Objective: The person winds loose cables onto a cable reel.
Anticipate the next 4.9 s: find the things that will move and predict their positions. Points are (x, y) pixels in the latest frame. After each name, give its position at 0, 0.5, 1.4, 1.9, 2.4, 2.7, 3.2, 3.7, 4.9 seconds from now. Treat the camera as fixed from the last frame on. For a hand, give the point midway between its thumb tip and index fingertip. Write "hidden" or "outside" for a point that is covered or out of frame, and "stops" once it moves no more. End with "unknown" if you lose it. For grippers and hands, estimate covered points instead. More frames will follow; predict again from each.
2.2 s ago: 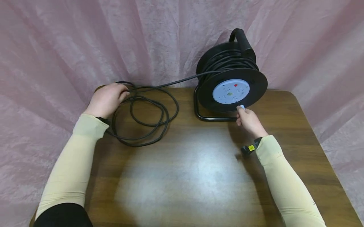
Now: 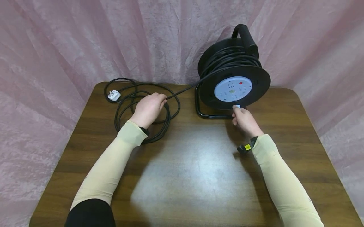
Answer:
black power cable with white plug: (159, 102) (160, 101) (160, 100) (160, 100) (160, 100) (159, 100) (154, 98) stops
left hand: (165, 101) (165, 101) (163, 96) (161, 94) (160, 94) (159, 94) (149, 96) (144, 102) (145, 102)
right hand: (231, 112) (230, 112) (219, 114) (217, 114) (212, 113) (210, 112) (208, 112) (207, 111) (200, 104)

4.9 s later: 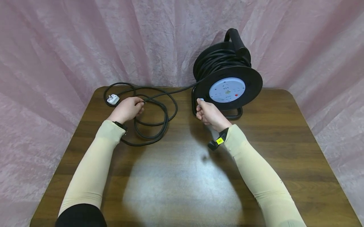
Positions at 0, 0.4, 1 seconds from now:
right hand: (196, 106) (195, 100) (196, 96)

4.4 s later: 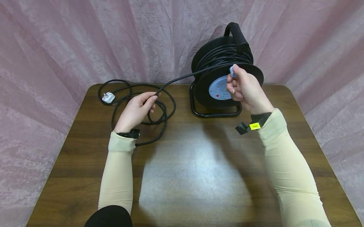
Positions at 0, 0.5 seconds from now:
right hand: (229, 74) (238, 74)

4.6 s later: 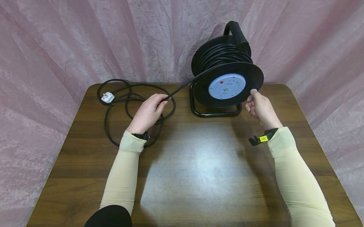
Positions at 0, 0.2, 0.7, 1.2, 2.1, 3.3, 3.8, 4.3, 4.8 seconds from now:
right hand: (248, 96) (247, 96) (244, 99) (240, 102) (232, 107) (224, 109) (222, 109) (220, 110) (219, 110)

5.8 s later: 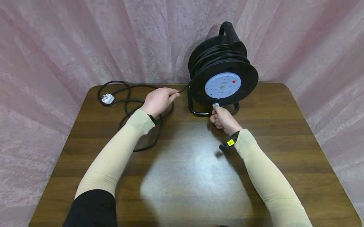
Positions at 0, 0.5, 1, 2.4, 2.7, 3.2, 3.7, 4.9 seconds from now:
black power cable with white plug: (162, 99) (161, 99) (154, 101) (150, 102) stops
left hand: (178, 95) (175, 95) (159, 96) (147, 96) (148, 100) (146, 100) (147, 103) (146, 100)
right hand: (211, 110) (205, 109) (200, 108) (193, 104) (192, 103) (191, 101) (191, 97) (194, 88)

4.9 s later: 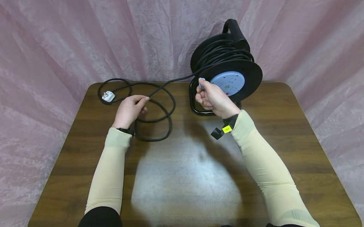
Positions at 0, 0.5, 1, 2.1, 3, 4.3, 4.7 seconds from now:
black power cable with white plug: (150, 99) (150, 98) (151, 97) (153, 97) (154, 98) (160, 99) (160, 99)
left hand: (147, 99) (147, 98) (149, 97) (153, 97) (155, 96) (162, 100) (162, 100)
right hand: (197, 86) (199, 84) (205, 80) (213, 75) (223, 72) (243, 73) (244, 73)

